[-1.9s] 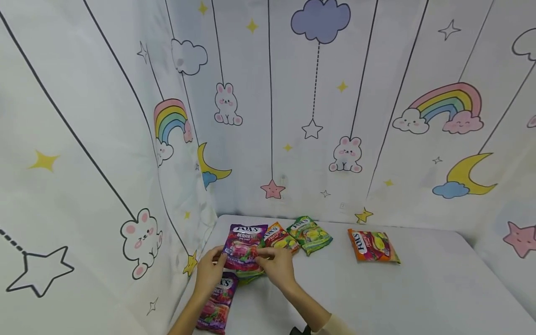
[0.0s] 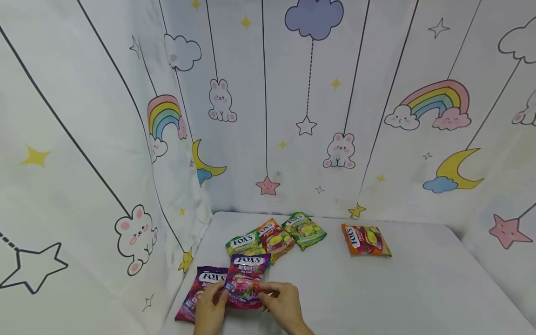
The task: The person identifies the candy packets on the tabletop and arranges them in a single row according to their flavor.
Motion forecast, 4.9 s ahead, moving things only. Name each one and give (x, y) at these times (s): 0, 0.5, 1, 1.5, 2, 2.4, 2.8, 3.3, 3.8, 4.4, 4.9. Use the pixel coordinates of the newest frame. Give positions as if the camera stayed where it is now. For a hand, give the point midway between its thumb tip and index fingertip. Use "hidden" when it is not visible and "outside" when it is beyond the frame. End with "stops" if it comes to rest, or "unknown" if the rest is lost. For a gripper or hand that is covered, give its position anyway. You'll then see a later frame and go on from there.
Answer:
purple Fox's berries candy packet: (245, 280) (246, 287) (246, 292) (246, 295) (247, 298) stops
left hand: (227, 288) (226, 295) (226, 300) (228, 303) (228, 306) (229, 308) (228, 307) (229, 307) (230, 308) (230, 305) (228, 296)
right hand: (259, 293) (258, 301) (259, 307) (260, 311) (261, 314) (262, 316) (263, 318) (264, 322) (264, 321) (264, 320) (270, 307)

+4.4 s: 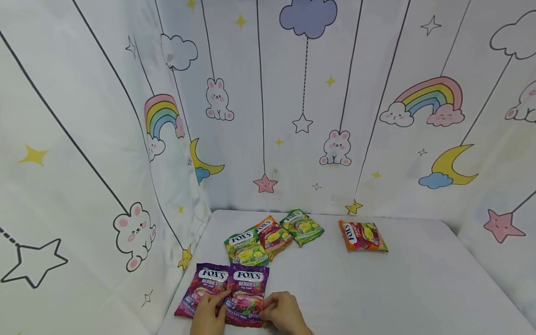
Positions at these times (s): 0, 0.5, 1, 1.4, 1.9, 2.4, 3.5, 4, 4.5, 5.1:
left hand: (228, 301) (227, 292) (223, 265) (224, 257) (226, 255) (228, 255) (233, 262) (235, 260) (235, 258) (235, 253)
right hand: (262, 315) (267, 302) (264, 260) (260, 253) (260, 251) (260, 251) (261, 249) stops

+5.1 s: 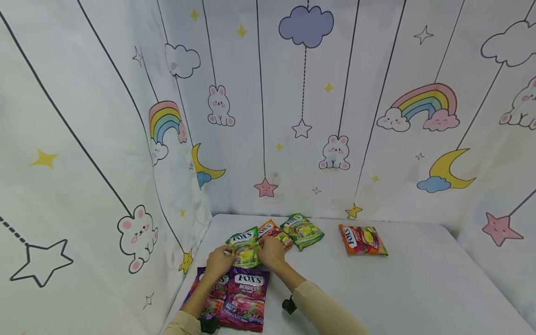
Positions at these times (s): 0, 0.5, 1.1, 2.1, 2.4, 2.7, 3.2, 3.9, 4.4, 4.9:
green Fox's candy packet: (245, 248) (245, 247) (247, 244) (253, 242) (255, 241) (256, 242) (262, 244) (268, 247) (272, 250) (275, 254)
left hand: (236, 256) (237, 251) (238, 245) (242, 242) (244, 242) (246, 243) (250, 243) (255, 246) (259, 250) (262, 252)
right hand: (261, 249) (262, 246) (263, 244) (268, 242) (269, 242) (271, 244) (275, 246) (281, 250) (286, 253) (288, 256)

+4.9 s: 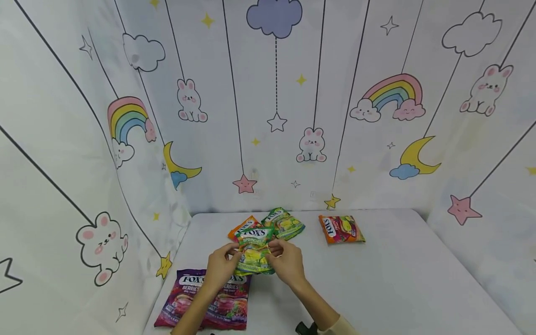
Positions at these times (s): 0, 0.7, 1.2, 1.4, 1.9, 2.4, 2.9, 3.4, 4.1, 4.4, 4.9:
green Fox's candy packet: (255, 251) (259, 258) (264, 266) (265, 269) (266, 275) (266, 281) (266, 285) (266, 288) (267, 291) stops
left hand: (242, 251) (247, 259) (251, 265) (252, 268) (254, 275) (253, 281) (254, 286) (254, 288) stops
right hand: (268, 252) (274, 259) (277, 267) (278, 270) (280, 277) (279, 283) (280, 288) (281, 291) (282, 292) (284, 290) (287, 292)

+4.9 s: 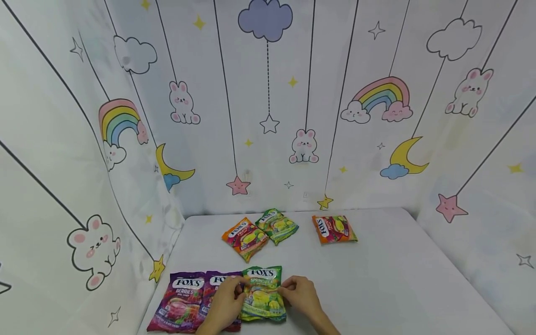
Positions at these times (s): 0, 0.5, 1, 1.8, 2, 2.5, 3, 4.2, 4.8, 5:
left hand: (249, 293) (248, 294) (254, 278) (266, 260) (269, 258) (272, 251) (276, 242) (275, 234) stops
right hand: (281, 292) (284, 294) (285, 286) (285, 258) (285, 252) (284, 245) (286, 239) (293, 223) (296, 226) (296, 227)

